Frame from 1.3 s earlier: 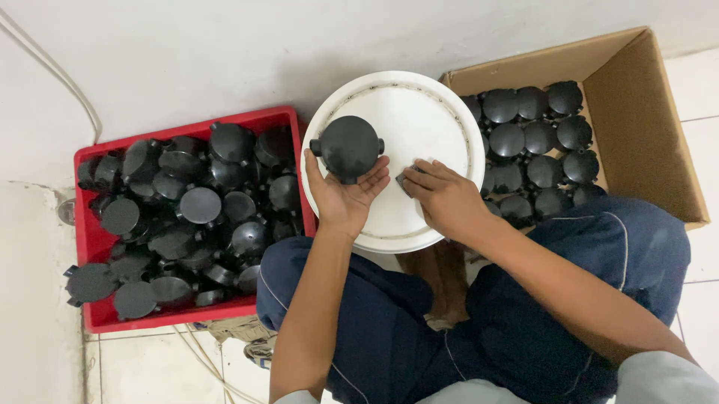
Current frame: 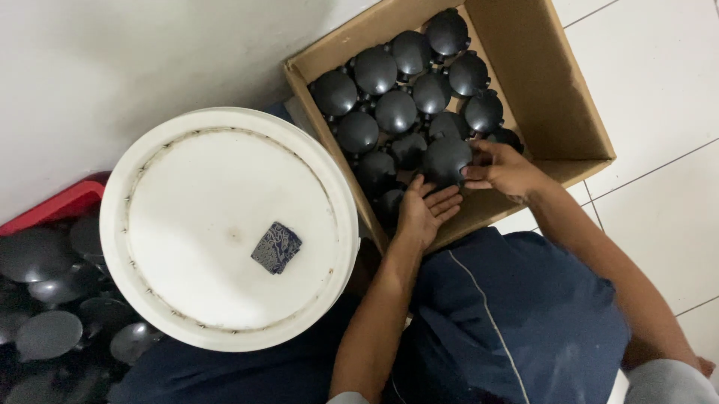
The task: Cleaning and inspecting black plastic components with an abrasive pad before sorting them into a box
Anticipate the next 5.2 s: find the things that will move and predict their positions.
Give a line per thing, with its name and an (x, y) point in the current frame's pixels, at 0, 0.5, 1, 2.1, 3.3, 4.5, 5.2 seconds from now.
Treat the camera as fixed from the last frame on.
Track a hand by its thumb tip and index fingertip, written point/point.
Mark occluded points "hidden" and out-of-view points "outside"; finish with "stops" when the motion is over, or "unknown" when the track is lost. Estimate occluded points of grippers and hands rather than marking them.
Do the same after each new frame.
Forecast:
round black plastic component: (446, 160) (428, 157) (414, 152) (414, 152) (344, 327) hidden hidden
round black plastic component: (121, 321) (121, 321) (121, 321) (121, 321) (121, 321) (121, 295) outside
left hand: (422, 175)/(436, 185) (418, 175)/(410, 171) (418, 174)/(401, 171) (420, 180)/(402, 174) outside (113, 323)/(91, 316) outside
right hand: (460, 173)/(463, 145) (437, 174)/(443, 160) (422, 162)/(430, 169) (421, 162)/(436, 168) (309, 315)/(283, 272) (128, 293)/(131, 270) outside

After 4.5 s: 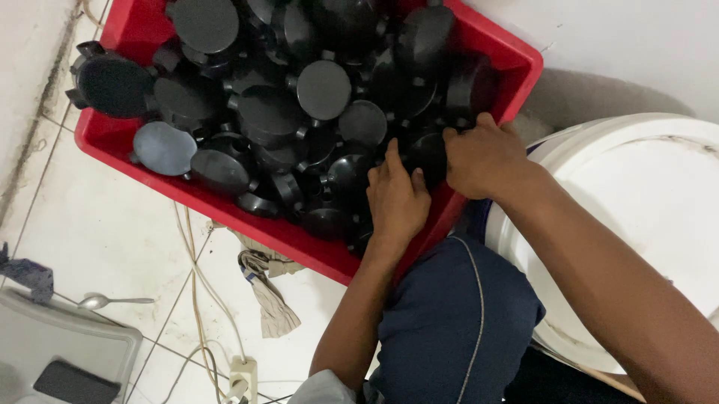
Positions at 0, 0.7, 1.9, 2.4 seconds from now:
small dark abrasive pad: hidden hidden (630, 292) outside
round black plastic component: (427, 155) (449, 129) (683, 324) outside
left hand: (414, 172)/(393, 140) (412, 158)/(388, 107) (629, 335)/(715, 258) (671, 379)/outside
right hand: (450, 167)/(456, 149) (492, 131)/(489, 101) (662, 333)/(652, 317) outside

